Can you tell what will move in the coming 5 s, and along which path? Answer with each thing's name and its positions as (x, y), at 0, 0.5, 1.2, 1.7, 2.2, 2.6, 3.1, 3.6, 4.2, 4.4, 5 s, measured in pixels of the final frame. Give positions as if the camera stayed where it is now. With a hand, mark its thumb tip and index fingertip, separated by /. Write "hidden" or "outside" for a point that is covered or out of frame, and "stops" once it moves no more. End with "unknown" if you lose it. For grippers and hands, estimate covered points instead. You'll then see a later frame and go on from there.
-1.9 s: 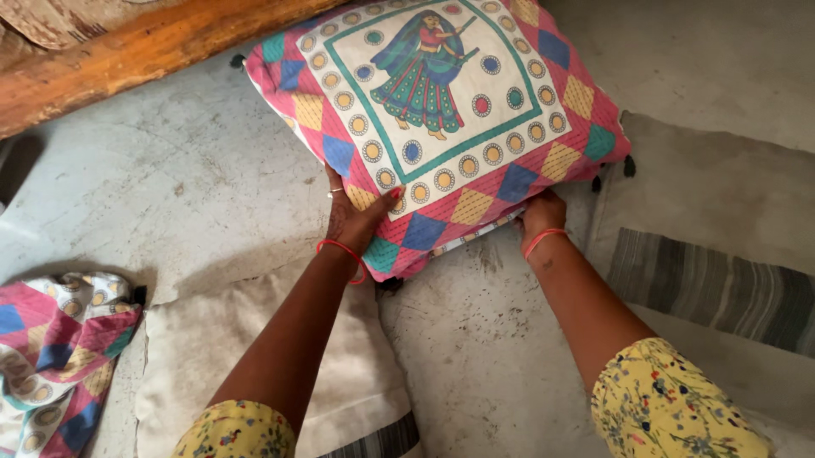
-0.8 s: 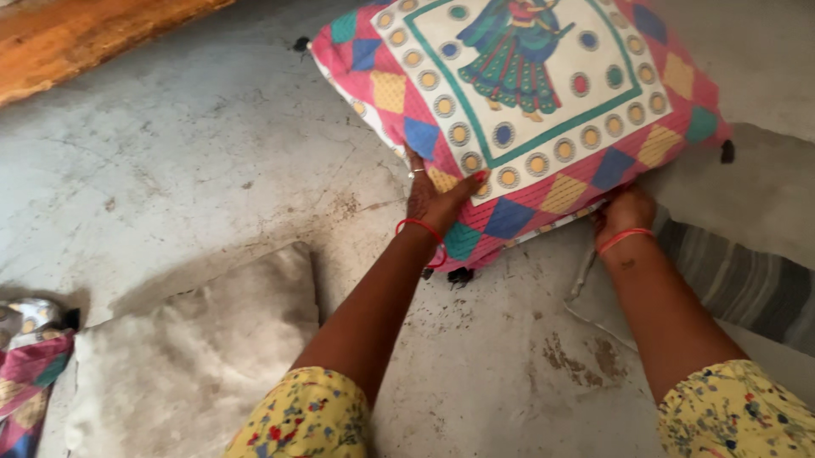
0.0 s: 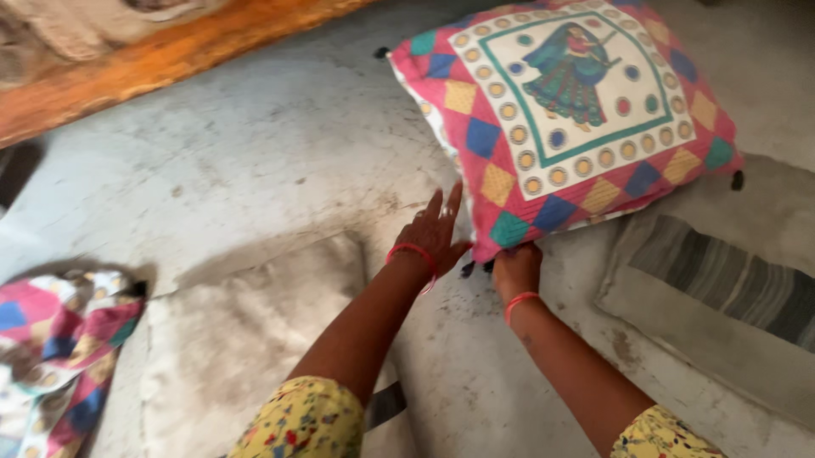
stuffed pink patchwork cushion with dancer print: (569, 117) (591, 118) stops
pink patchwork cushion cover with dotted white back: (57, 363) (57, 363) (57, 363) (57, 363) (57, 363) (50, 398) (55, 366) (126, 322) (133, 291) (155, 282) (181, 219)
left hand: (470, 249)/(454, 185) (313, 334)/(300, 272) (209, 382)/(176, 327) (125, 368)/(98, 346) (127, 378)/(103, 365) (117, 382)/(95, 362) (41, 428)/(35, 380) (75, 443)/outside outside outside outside
right hand: (500, 238)/(507, 229) (320, 323)/(329, 280) (212, 356)/(203, 323) (130, 361)/(117, 345) (131, 338)/(112, 327) (117, 336)/(103, 321) (97, 278)/(86, 263) (202, 294)/(191, 257) (206, 236)/(207, 235) (211, 219)/(213, 215) (240, 126)/(252, 126)

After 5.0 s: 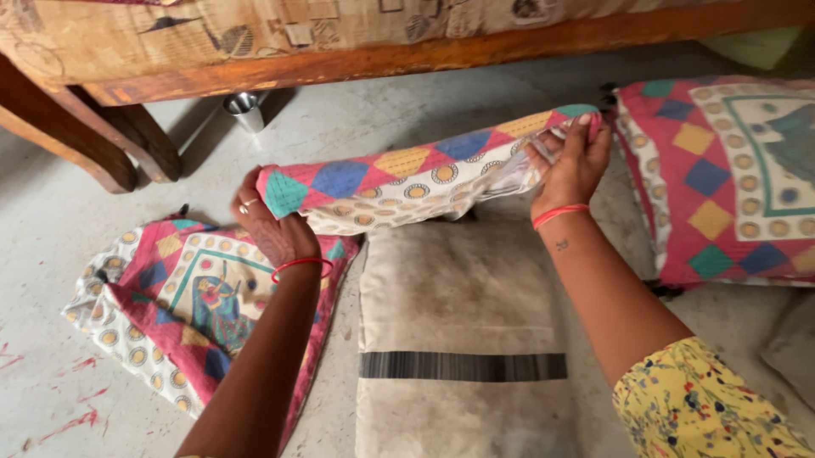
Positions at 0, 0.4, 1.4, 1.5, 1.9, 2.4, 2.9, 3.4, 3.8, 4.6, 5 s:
beige cushion with dark stripe: (461, 337) (461, 337) (461, 337) (461, 337) (461, 337) (480, 386) (466, 374) stops
pink patchwork cushion cover with dotted white back: (420, 178) (441, 148) (476, 230) (473, 232) (463, 229) (462, 239) (474, 223) (461, 234) (461, 253) (443, 254) (444, 236)
left hand: (278, 187)/(265, 169) (240, 127)/(220, 96) (437, 232)/(429, 215) (388, 244)/(371, 227) (433, 284)/(387, 256) (410, 274)/(383, 266) (420, 226)/(407, 213) (402, 248)/(377, 268) (374, 234)/(351, 230) (380, 198)/(354, 185) (405, 195)/(376, 163)
right hand: (583, 119)/(576, 121) (655, 69)/(657, 93) (576, 287)/(568, 284) (574, 281)/(571, 282) (522, 277)/(549, 257) (544, 305)/(553, 294) (558, 265)/(564, 246) (567, 288)/(563, 294) (566, 247)/(578, 242) (521, 209)/(531, 198) (508, 192)/(524, 176)

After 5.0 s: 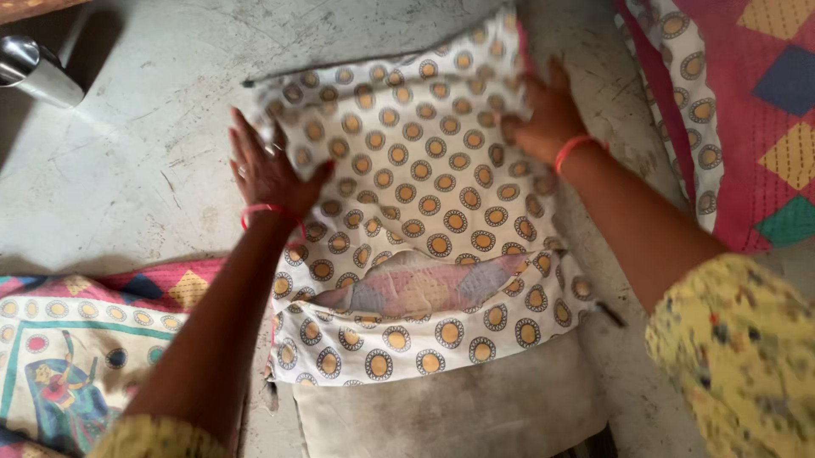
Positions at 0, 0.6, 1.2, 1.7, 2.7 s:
beige cushion with dark stripe: (452, 407) (452, 407) (452, 407) (452, 407) (502, 420)
pink patchwork cushion cover with dotted white back: (414, 216) (406, 188) (396, 171) (444, 176) (422, 179)
left hand: (336, 166)/(272, 121) (361, 222)/(327, 184) (369, 268)/(330, 211) (499, 373)/(478, 306) (362, 349)/(326, 332)
right hand: (499, 119)/(518, 83) (478, 184)/(485, 151) (520, 213)/(536, 184) (558, 316)/(614, 269) (488, 354)/(493, 326)

